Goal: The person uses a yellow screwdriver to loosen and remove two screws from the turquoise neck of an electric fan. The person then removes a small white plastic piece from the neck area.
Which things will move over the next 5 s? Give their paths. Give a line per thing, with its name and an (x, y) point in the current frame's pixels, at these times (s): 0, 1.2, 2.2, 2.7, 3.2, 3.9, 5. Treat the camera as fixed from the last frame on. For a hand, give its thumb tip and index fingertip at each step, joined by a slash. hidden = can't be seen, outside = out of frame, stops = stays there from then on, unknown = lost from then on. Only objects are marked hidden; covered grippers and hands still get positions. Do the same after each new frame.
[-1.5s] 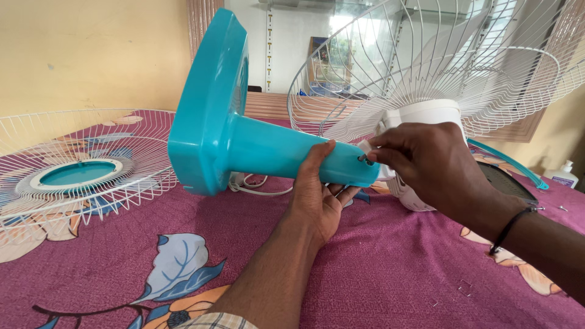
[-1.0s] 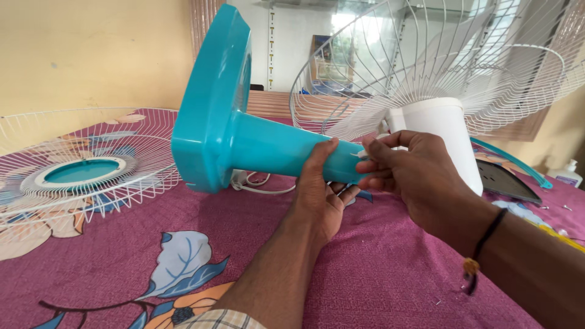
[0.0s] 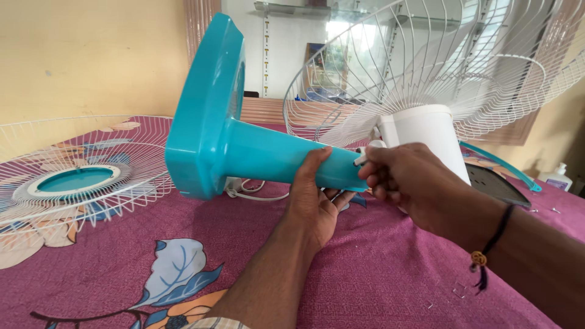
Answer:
metal screw with white plastic knob: (362, 156) (359, 156) (364, 154) (386, 143) (394, 145) (395, 159) (373, 144)
left hand: (327, 150)/(333, 157) (312, 138)/(329, 156) (324, 145)/(331, 161) (320, 146)/(327, 164) (323, 148)/(330, 161) stops
right hand: (371, 152)/(369, 176) (364, 168)/(365, 149) (372, 157)/(368, 147) (397, 146)/(387, 143) (406, 148)/(407, 141) (406, 164)/(407, 151) (383, 143)/(386, 138)

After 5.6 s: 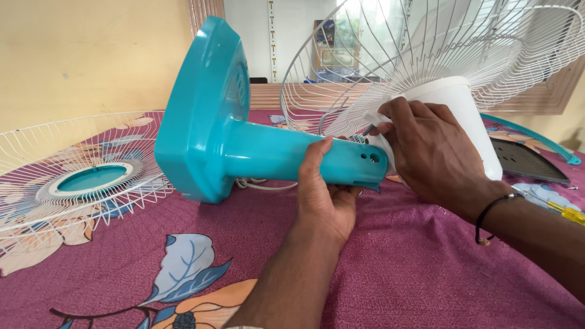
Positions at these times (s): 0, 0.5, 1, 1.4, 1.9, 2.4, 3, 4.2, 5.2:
turquoise and white electric fan: (281, 154) (282, 154) (283, 150) (283, 149) (283, 143) stops
metal screw with white plastic knob: (375, 124) (369, 123) (369, 125) (369, 128) (367, 128) (362, 125) (371, 115) (379, 108) (399, 88)
left hand: (325, 140)/(333, 145) (340, 144)/(360, 176) (356, 193)/(347, 134) (350, 192)/(345, 143) (346, 188)/(347, 138) (358, 195)/(346, 140) (367, 184)/(348, 130) (371, 175)/(345, 131) (346, 187)/(347, 138)
right hand: (384, 130)/(388, 114) (379, 135)/(383, 114) (378, 134)/(386, 117) (376, 136)/(381, 117) (374, 136)/(378, 119) (371, 133)/(379, 115) (381, 127)/(388, 103) (391, 119)/(395, 104) (410, 87)/(408, 86)

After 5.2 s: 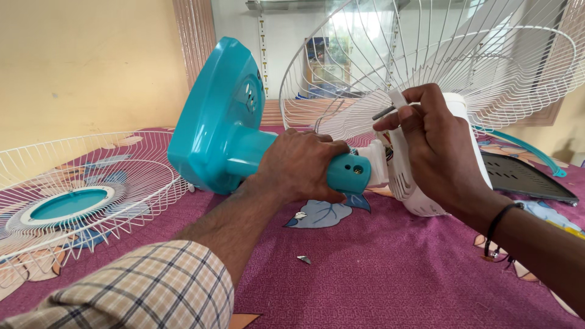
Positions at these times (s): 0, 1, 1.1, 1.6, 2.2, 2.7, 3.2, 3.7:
metal screw with white plastic knob: (393, 106) (375, 138) (372, 145) (358, 154) (356, 150) (354, 157) (365, 160) (364, 164)
left hand: (343, 205)/(343, 155) (353, 214)/(340, 158) (354, 214)/(340, 157) (357, 214)/(340, 156) (335, 207)/(338, 146) (327, 208)/(328, 168) (334, 209)/(329, 165) (339, 207)/(328, 172)
right hand: (403, 106)/(401, 104) (385, 144)/(383, 132) (383, 149)/(381, 135) (367, 159)/(367, 150) (358, 159)/(363, 147) (360, 165)/(355, 153) (343, 170)/(365, 154) (346, 177)/(390, 217)

